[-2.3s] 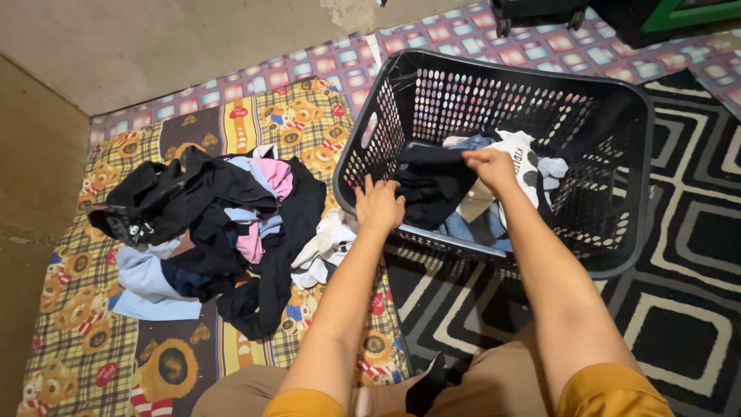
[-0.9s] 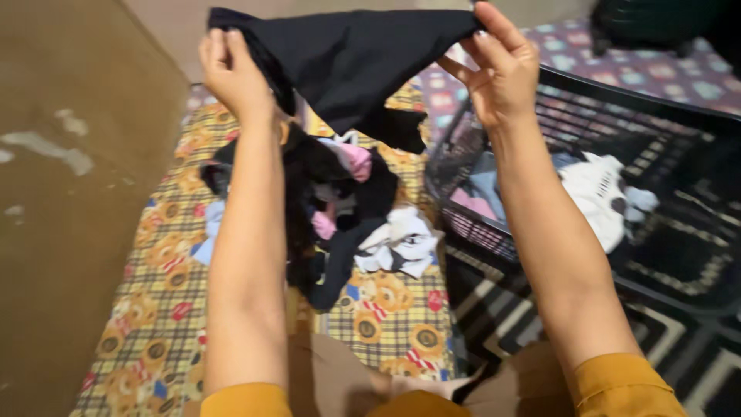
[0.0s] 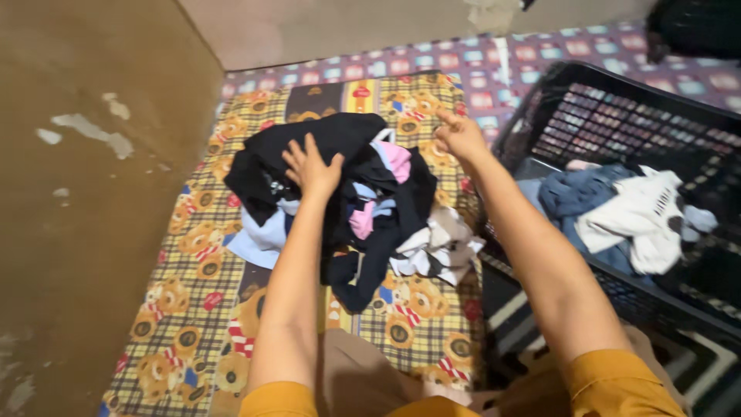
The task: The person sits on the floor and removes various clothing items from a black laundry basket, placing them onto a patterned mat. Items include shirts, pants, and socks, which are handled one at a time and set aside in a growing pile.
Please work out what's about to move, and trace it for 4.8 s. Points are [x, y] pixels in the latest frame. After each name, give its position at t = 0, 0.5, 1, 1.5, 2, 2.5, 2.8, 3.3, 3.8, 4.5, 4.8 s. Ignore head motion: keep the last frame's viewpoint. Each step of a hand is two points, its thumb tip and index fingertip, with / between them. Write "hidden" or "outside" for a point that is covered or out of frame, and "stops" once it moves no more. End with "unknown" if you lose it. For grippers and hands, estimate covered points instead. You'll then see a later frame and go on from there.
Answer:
black garment: [313, 139] [276, 204] stops
white printed shirt: [637, 218] [637, 218] [634, 199] [626, 157] [657, 95] [478, 61] [313, 59] [304, 139] [295, 146] [308, 154] [308, 154]
black laundry basket: [625, 203] [625, 203] [625, 203] [625, 203] [625, 203] [625, 203] [625, 203] [625, 203] [625, 203] [625, 203] [624, 184]
left hand: [341, 157]/[307, 133] [515, 184]/[505, 155] [533, 204]/[529, 182] [538, 201]/[531, 172] [544, 168]/[528, 142] [377, 71]/[398, 63] [230, 74]/[230, 67] [312, 163]/[286, 129] [367, 146]/[331, 106] [566, 189]/[561, 146] [546, 206]/[543, 165]
right hand: [437, 133]/[434, 112] [586, 174]/[584, 163] [588, 218]/[589, 209] [626, 152]/[626, 142] outside [589, 61]/[607, 7] [409, 82]/[410, 36] [358, 155]/[353, 122] [432, 133]/[425, 117] [634, 187]/[631, 176] [601, 213]/[606, 204]

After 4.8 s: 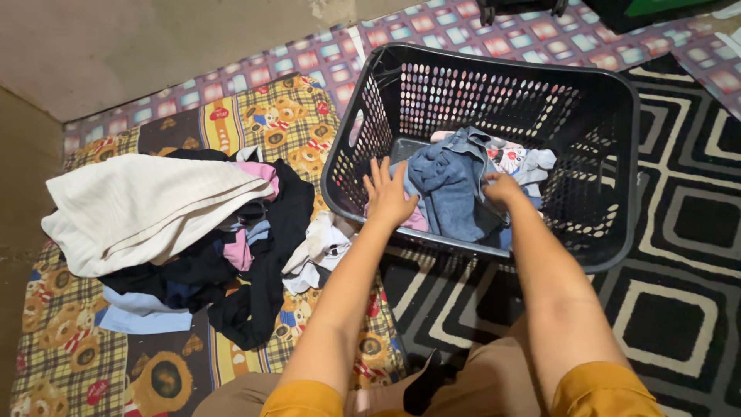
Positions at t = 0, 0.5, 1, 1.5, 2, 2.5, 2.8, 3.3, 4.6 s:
darker blue jeans: [452, 180] [449, 185] [452, 177] [448, 141] [323, 104] outside [70, 208] [96, 194] [119, 174]
left hand: [417, 199]/[402, 161] [415, 217]/[407, 176] [413, 211]/[403, 176] [415, 172]/[388, 139] [303, 104]/[298, 79] unknown
right hand: [478, 186]/[481, 176] [479, 185]/[480, 162] [459, 185]/[461, 170] [481, 87]/[496, 95] [403, 65]/[417, 53] [117, 75]/[110, 43] [145, 167]/[134, 131] [207, 220]/[178, 187] [478, 191]/[479, 182]

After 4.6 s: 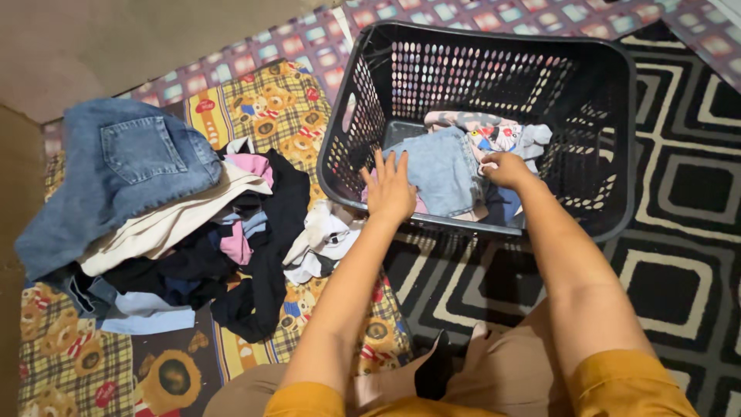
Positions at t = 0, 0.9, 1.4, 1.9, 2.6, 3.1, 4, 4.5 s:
light blue denim pants: [440, 168] [434, 152] [449, 92] [515, 28] [347, 52] [116, 80] [171, 179] [121, 182]
left hand: [414, 191]/[402, 155] [408, 201]/[393, 166] [433, 193]/[383, 149] [429, 136]/[406, 132] [251, 56]/[297, 28] outside [144, 211]/[77, 204] [356, 157]/[322, 120]
right hand: [482, 171]/[483, 162] [452, 157]/[452, 169] [490, 50]/[453, 49] outside [426, 136]/[441, 112] [201, 88]/[215, 71] [233, 159]/[224, 145] [460, 142]/[456, 137]

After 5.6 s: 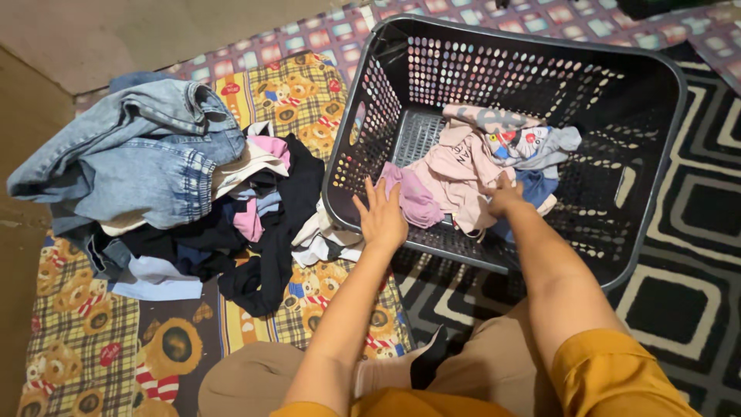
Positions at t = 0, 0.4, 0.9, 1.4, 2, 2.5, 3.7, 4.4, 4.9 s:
pale pink Chanel top: [461, 171] [461, 166] [462, 142] [467, 78] [228, 54] [152, 151] [131, 152] stops
black laundry basket: [505, 151] [510, 148] [504, 135] [498, 142] [498, 142] [498, 142] [498, 142] [515, 148] [513, 153]
left hand: [398, 214]/[396, 183] [402, 212]/[397, 184] [439, 197]/[393, 146] [411, 126]/[417, 124] [116, 58]/[151, 33] [53, 160]/[1, 155] [403, 147]/[388, 106] [385, 188]/[380, 153] [380, 184]/[378, 157]
right hand: [483, 205]/[480, 192] [477, 167]/[484, 166] [488, 81]/[483, 59] [571, 44]/outside [322, 73]/[329, 14] [194, 149]/[184, 96] [461, 142]/[457, 132] [436, 201]/[432, 196] [420, 219]/[429, 218]

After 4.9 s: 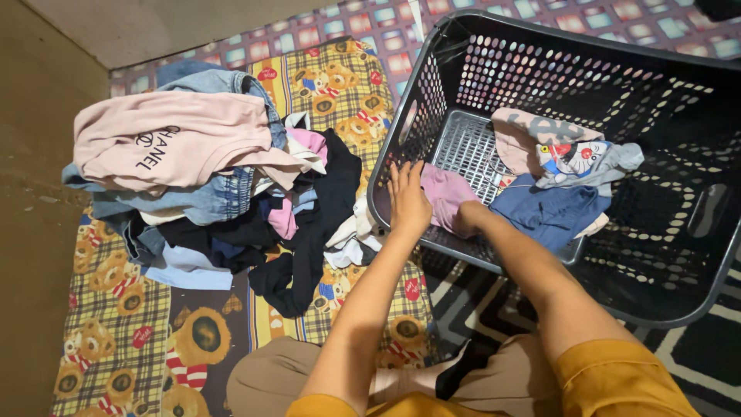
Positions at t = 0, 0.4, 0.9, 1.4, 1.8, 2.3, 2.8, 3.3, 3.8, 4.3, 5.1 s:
pink polka-dot pants: [447, 197] [462, 182] [535, 104] [436, 85] [185, 51] [159, 128] [150, 148] [191, 138] stops
black laundry basket: [558, 164] [559, 159] [545, 156] [545, 156] [545, 156] [545, 156] [545, 156] [545, 156] [536, 149] [545, 152] [549, 156]
left hand: [419, 191]/[418, 162] [436, 178]/[423, 149] [491, 184]/[470, 136] [382, 63]/[413, 59] [138, 34]/[169, 9] [151, 145]/[112, 119] [259, 152]/[223, 121] [471, 168]/[457, 134] [459, 211]/[458, 177] [460, 220]/[460, 187] [458, 226]/[459, 195]
right hand: [452, 226]/[462, 226] [484, 145]/[482, 148] [598, 94]/[606, 82] [544, 78]/[535, 62] [324, 92]/[317, 71] [259, 157]/[253, 126] [365, 136]/[361, 119] [539, 183]/[537, 172] [516, 239]/[510, 228] [558, 235]/[547, 224] [545, 222]/[543, 220]

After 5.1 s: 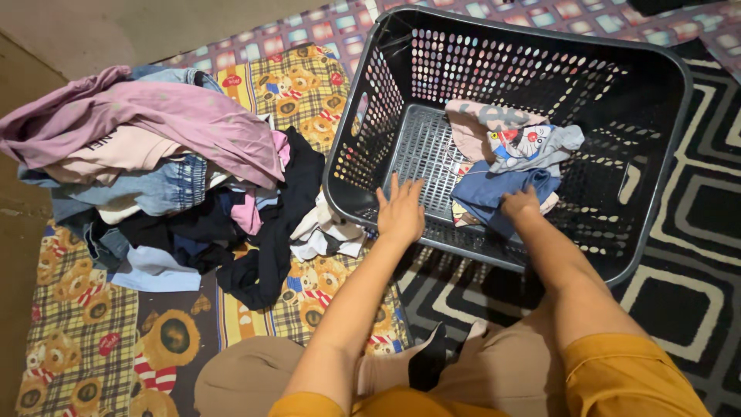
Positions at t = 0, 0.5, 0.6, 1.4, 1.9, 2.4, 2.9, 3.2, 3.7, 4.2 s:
plain blue shorts: [500, 195] [495, 200] [498, 191] [445, 122] [271, 87] [37, 68] [70, 134] [65, 129] [83, 128] [86, 129]
left hand: [421, 210]/[420, 180] [423, 209]/[419, 181] [424, 208]/[419, 178] [425, 133]/[429, 119] [314, 121]/[304, 100] [13, 106]/outside [165, 191]/[131, 153] [165, 172]/[115, 141] [186, 199]/[150, 147] [179, 191]/[171, 169]
right hand: [506, 206]/[505, 205] [502, 184]/[493, 181] [503, 157]/[494, 158] [493, 91]/[490, 84] [373, 43]/[364, 38] [144, 81]/[123, 65] [193, 160]/[180, 132] [243, 131]/[233, 101] [307, 121]/[301, 86] [216, 161]/[213, 113]

